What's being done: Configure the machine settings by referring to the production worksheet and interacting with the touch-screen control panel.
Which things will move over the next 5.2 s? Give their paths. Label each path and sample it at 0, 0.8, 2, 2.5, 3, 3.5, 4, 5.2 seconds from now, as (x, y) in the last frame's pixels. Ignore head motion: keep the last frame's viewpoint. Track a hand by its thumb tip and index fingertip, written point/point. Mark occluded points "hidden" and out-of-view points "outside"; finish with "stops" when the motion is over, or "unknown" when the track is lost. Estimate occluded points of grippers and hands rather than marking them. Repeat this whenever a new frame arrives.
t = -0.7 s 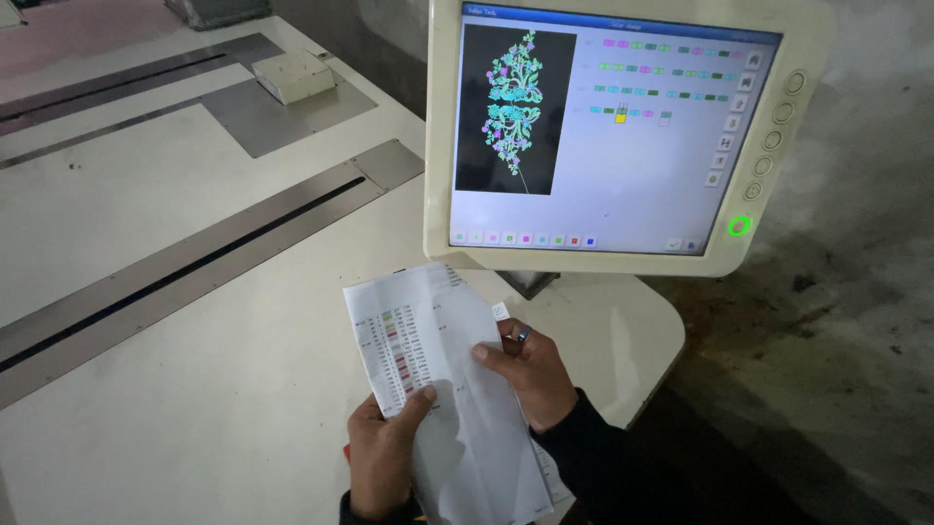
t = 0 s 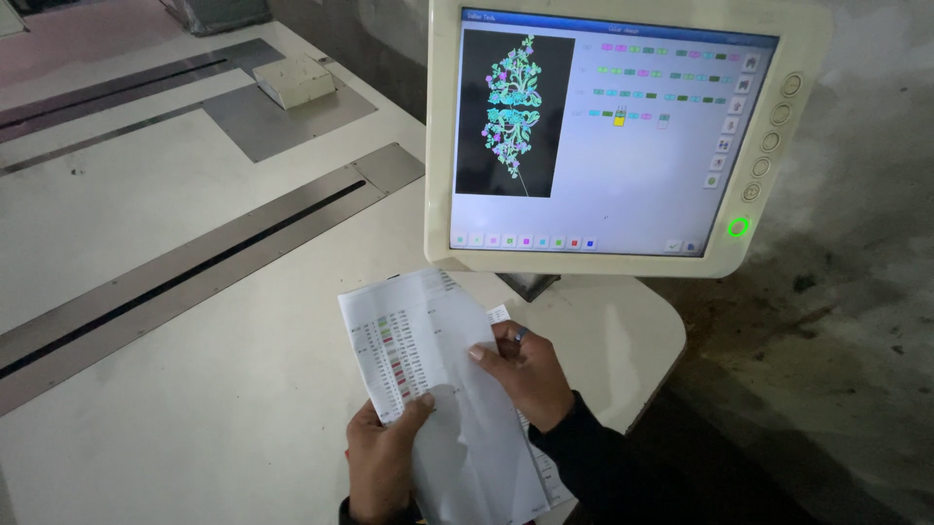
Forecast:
right hand: (476, 348)/(479, 354) (464, 348)/(462, 324) (518, 323)/(512, 307) (547, 278)/(546, 244) (473, 359)/(469, 351) (473, 359)/(462, 342) (502, 315)/(503, 294) (472, 361)/(469, 352)

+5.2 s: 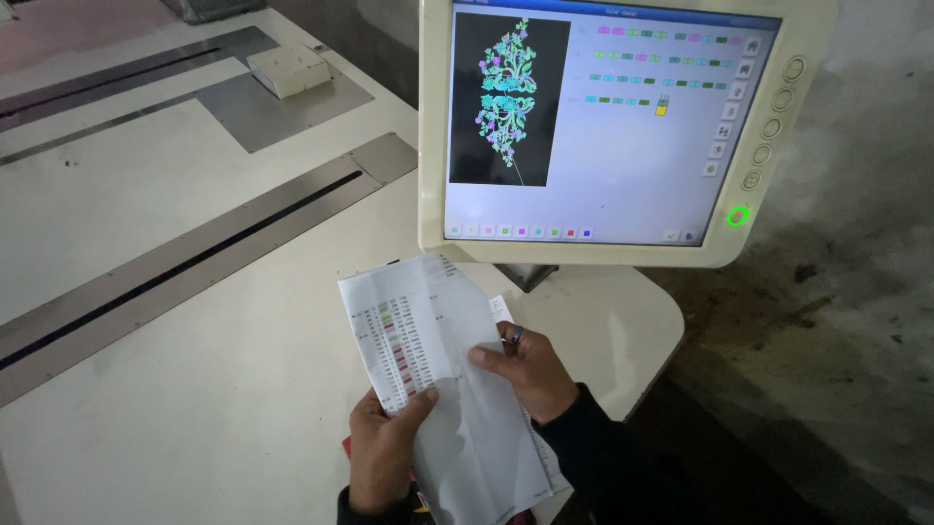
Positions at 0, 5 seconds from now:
printed worksheet papers: (441, 385) (498, 367)
left hand: (432, 393)/(429, 372) (443, 409)/(437, 371)
right hand: (471, 352)/(469, 343) (547, 391)/(544, 359)

